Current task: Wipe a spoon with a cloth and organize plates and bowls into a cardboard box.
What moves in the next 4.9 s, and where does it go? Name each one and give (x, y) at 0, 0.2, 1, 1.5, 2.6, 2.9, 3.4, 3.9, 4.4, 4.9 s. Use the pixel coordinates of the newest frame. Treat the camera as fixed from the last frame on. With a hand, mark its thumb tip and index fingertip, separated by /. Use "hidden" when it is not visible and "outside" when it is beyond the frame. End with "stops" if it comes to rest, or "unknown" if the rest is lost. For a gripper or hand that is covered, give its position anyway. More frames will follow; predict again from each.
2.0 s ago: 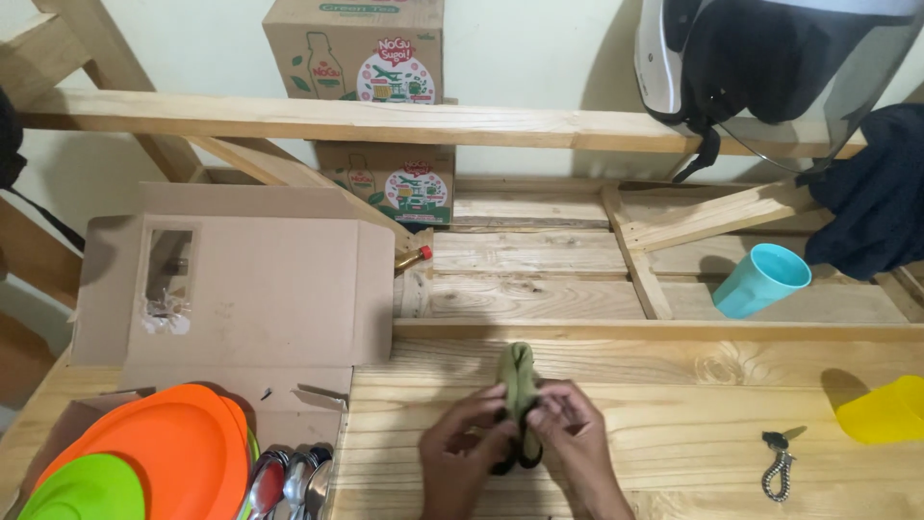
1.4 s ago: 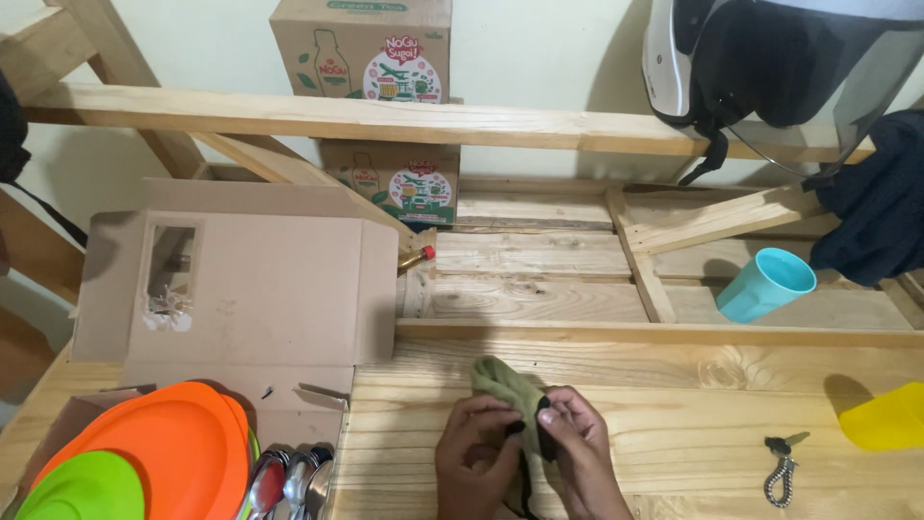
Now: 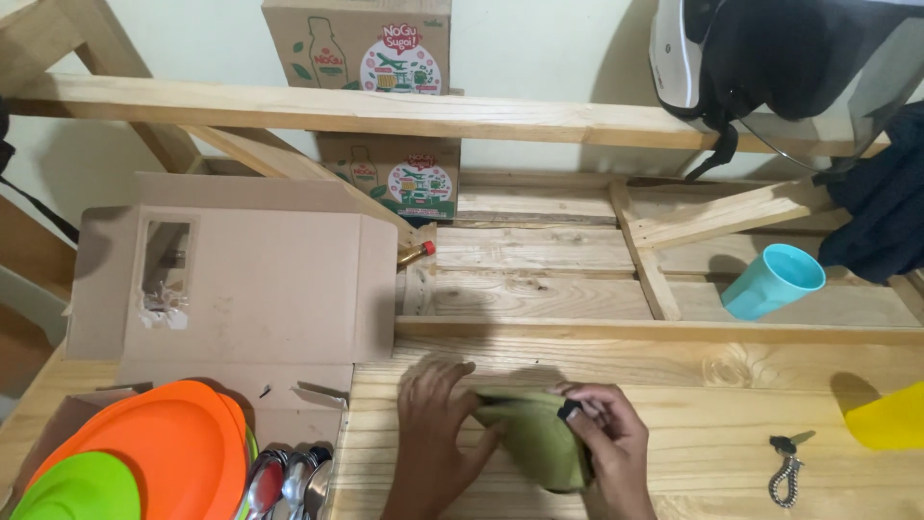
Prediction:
olive green cloth with black trim: (537, 436) (524, 433) (537, 440) (536, 437) (519, 428) (516, 437) (502, 432) (512, 431) (500, 430) (414, 430)
left hand: (500, 426)/(478, 406) (500, 425)/(484, 405) (498, 434)/(486, 413) (506, 436)/(486, 414) (509, 421)/(499, 383) (483, 436)/(479, 432) (459, 399)/(480, 394) (503, 430)/(503, 414) (476, 424)/(474, 387) (367, 453)/(353, 409)
right hand: (569, 416)/(572, 397) (561, 404)/(567, 380) (564, 409)/(562, 389) (563, 402)/(559, 383) (547, 412)/(543, 371) (572, 426)/(571, 421) (570, 396)/(519, 395) (543, 438)/(538, 401) (518, 438)/(511, 409) (441, 430)/(440, 418)

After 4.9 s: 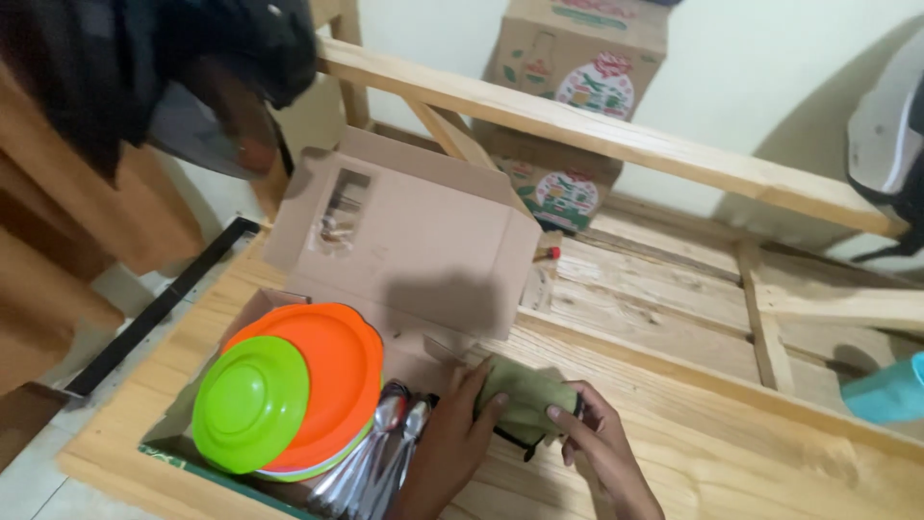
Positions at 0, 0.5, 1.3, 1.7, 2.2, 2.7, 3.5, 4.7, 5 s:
olive green cloth with black trim: (525, 400) (435, 374) (405, 356) (397, 357) hidden hidden (406, 380) stops
small lime green bowl: (250, 402) (250, 402) (250, 402) (259, 401) (282, 390) (315, 375) (376, 318) (419, 304) (363, 312)
left hand: (503, 398)/(493, 360) (415, 372)/(406, 340) (366, 414)/(336, 350) (376, 435)/(332, 353) (342, 403)/(307, 360) (364, 402)/(338, 357) (378, 423)/(312, 351) (313, 409)/(249, 356) (293, 410)/(203, 360)
right hand: (552, 409)/(550, 398) (449, 385)/(454, 361) (432, 367)/(420, 325) (410, 374)/(391, 348) (377, 380)/(369, 363) (368, 366)/(370, 366) (431, 321)/(420, 324) (475, 306)/(464, 308) (425, 306)/(408, 305)

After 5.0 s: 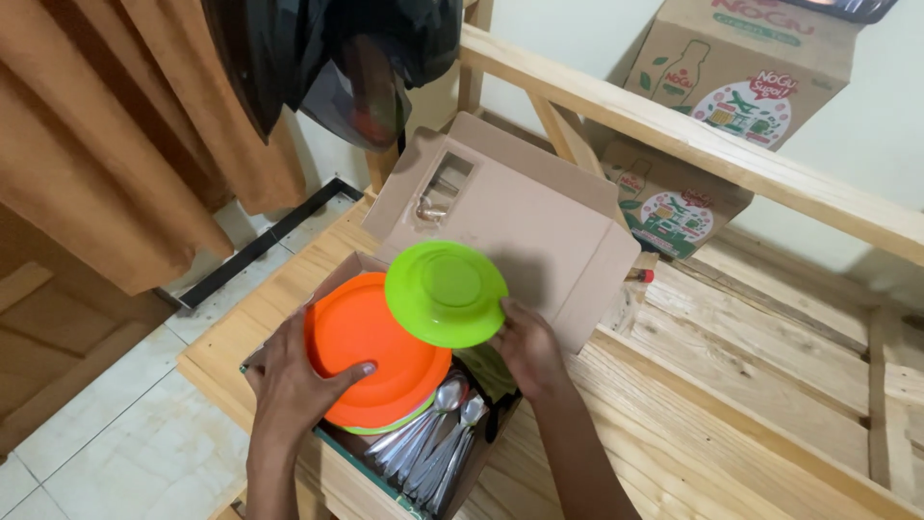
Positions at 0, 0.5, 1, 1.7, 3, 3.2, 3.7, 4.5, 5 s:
small lime green bowl: (446, 293) (421, 296) (424, 312) (440, 311) (463, 293) (471, 290) (474, 290) (475, 288) (439, 299)
stack of colored plates with orange top: (375, 351) (376, 354) (376, 364) (373, 360) (361, 348) (357, 348) (366, 344) (356, 336) (349, 335)
left hand: (371, 372)/(301, 307) (363, 388)/(303, 309) (358, 361)/(314, 309) (357, 356)/(310, 315) (399, 378)/(389, 351) (390, 381)/(407, 353) (421, 411)/(419, 344) (406, 389)/(410, 369) (383, 367)/(375, 357)
right hand: (511, 301)/(493, 296) (472, 295)/(460, 295) (476, 311)/(462, 308) (500, 318)/(481, 312) (520, 309)/(500, 297) (530, 307)/(517, 295) (532, 308)/(519, 298) (535, 309)/(519, 296) (496, 325)/(473, 307)

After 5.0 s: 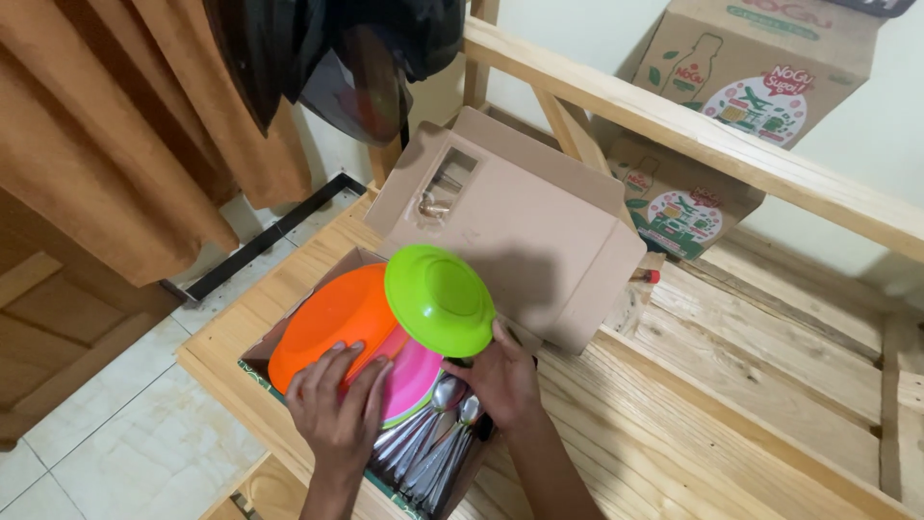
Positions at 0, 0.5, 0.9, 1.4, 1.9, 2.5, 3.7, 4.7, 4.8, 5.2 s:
small lime green bowl: (440, 299) (425, 312) (424, 314) (425, 300) (427, 293) (419, 306) (426, 295) (423, 303) (429, 301) (436, 295)
left hand: (383, 368)/(374, 358) (394, 377)/(385, 364) (396, 380)/(390, 366) (396, 383)/(393, 369) (402, 379)/(403, 361) (397, 378)/(398, 361) (413, 381)/(406, 348) (410, 381)/(400, 351) (410, 382)/(400, 352) (426, 395)/(397, 352)
right hand: (498, 325)/(475, 307) (487, 327)/(465, 316) (486, 329)/(466, 318) (485, 321)/(458, 301) (488, 316)/(468, 304) (478, 321)/(465, 316) (482, 316)/(471, 308) (481, 320)/(470, 310) (488, 314)/(476, 310) (493, 311)/(477, 295)

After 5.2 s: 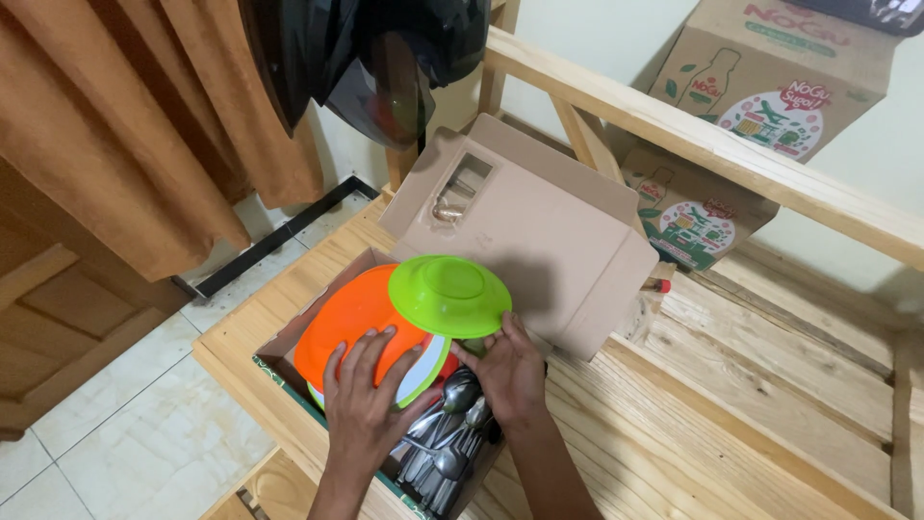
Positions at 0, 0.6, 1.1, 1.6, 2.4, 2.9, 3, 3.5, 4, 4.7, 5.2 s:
small lime green bowl: (450, 295) (436, 292) (419, 300) (412, 305) (516, 296) (498, 308) (493, 308) (491, 304) (494, 276) (516, 313) (522, 316)
left hand: (438, 393)/(411, 349) (423, 382)/(407, 351) (427, 384)/(413, 352) (428, 384)/(411, 354) (415, 371)/(388, 347) (414, 369)/(387, 344) (415, 369)/(388, 342) (416, 369)/(391, 344) (417, 371)/(391, 346) (419, 373)/(417, 354) (410, 369)/(398, 354)
right hand: (507, 313)/(490, 296) (485, 320)/(473, 320) (477, 321)/(466, 317) (469, 322)/(450, 313) (560, 306)/(552, 302) (533, 310)/(530, 304) (529, 306)/(528, 296) (532, 304)/(529, 290) (535, 293)/(531, 286) (546, 305)/(552, 298) (445, 335)/(440, 314)

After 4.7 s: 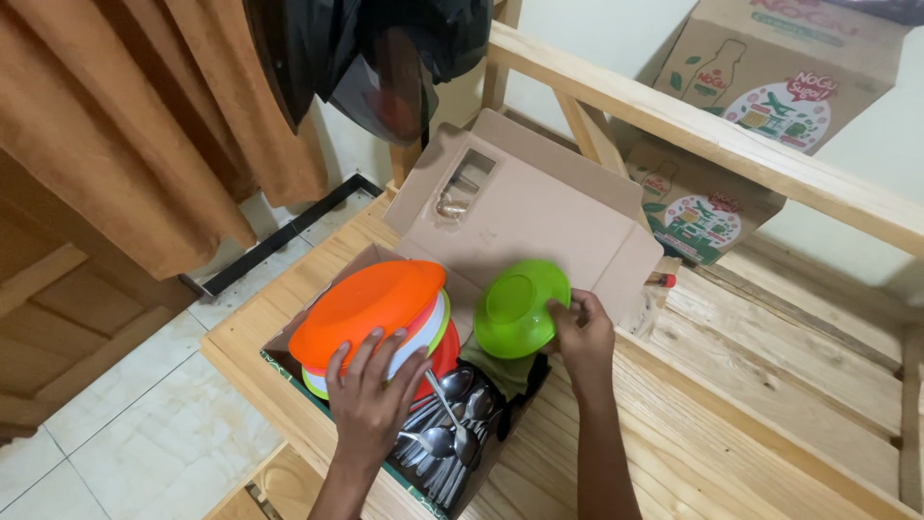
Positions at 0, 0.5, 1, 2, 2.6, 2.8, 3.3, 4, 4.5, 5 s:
left hand: (425, 368)/(423, 349) (416, 364)/(405, 348) (420, 361)/(403, 348) (424, 361)/(406, 348) (423, 364)/(407, 352) (422, 367)/(407, 353) (423, 365)/(408, 351) (420, 364)/(406, 354) stops
right hand: (551, 301)/(557, 294) (451, 331)/(445, 310) (438, 319)/(433, 302) (454, 329)/(458, 319) (464, 322)/(467, 310) (434, 344)/(450, 319) (448, 358)/(447, 345) (496, 291)/(490, 306) (512, 303)/(505, 316) (534, 311)/(521, 324)

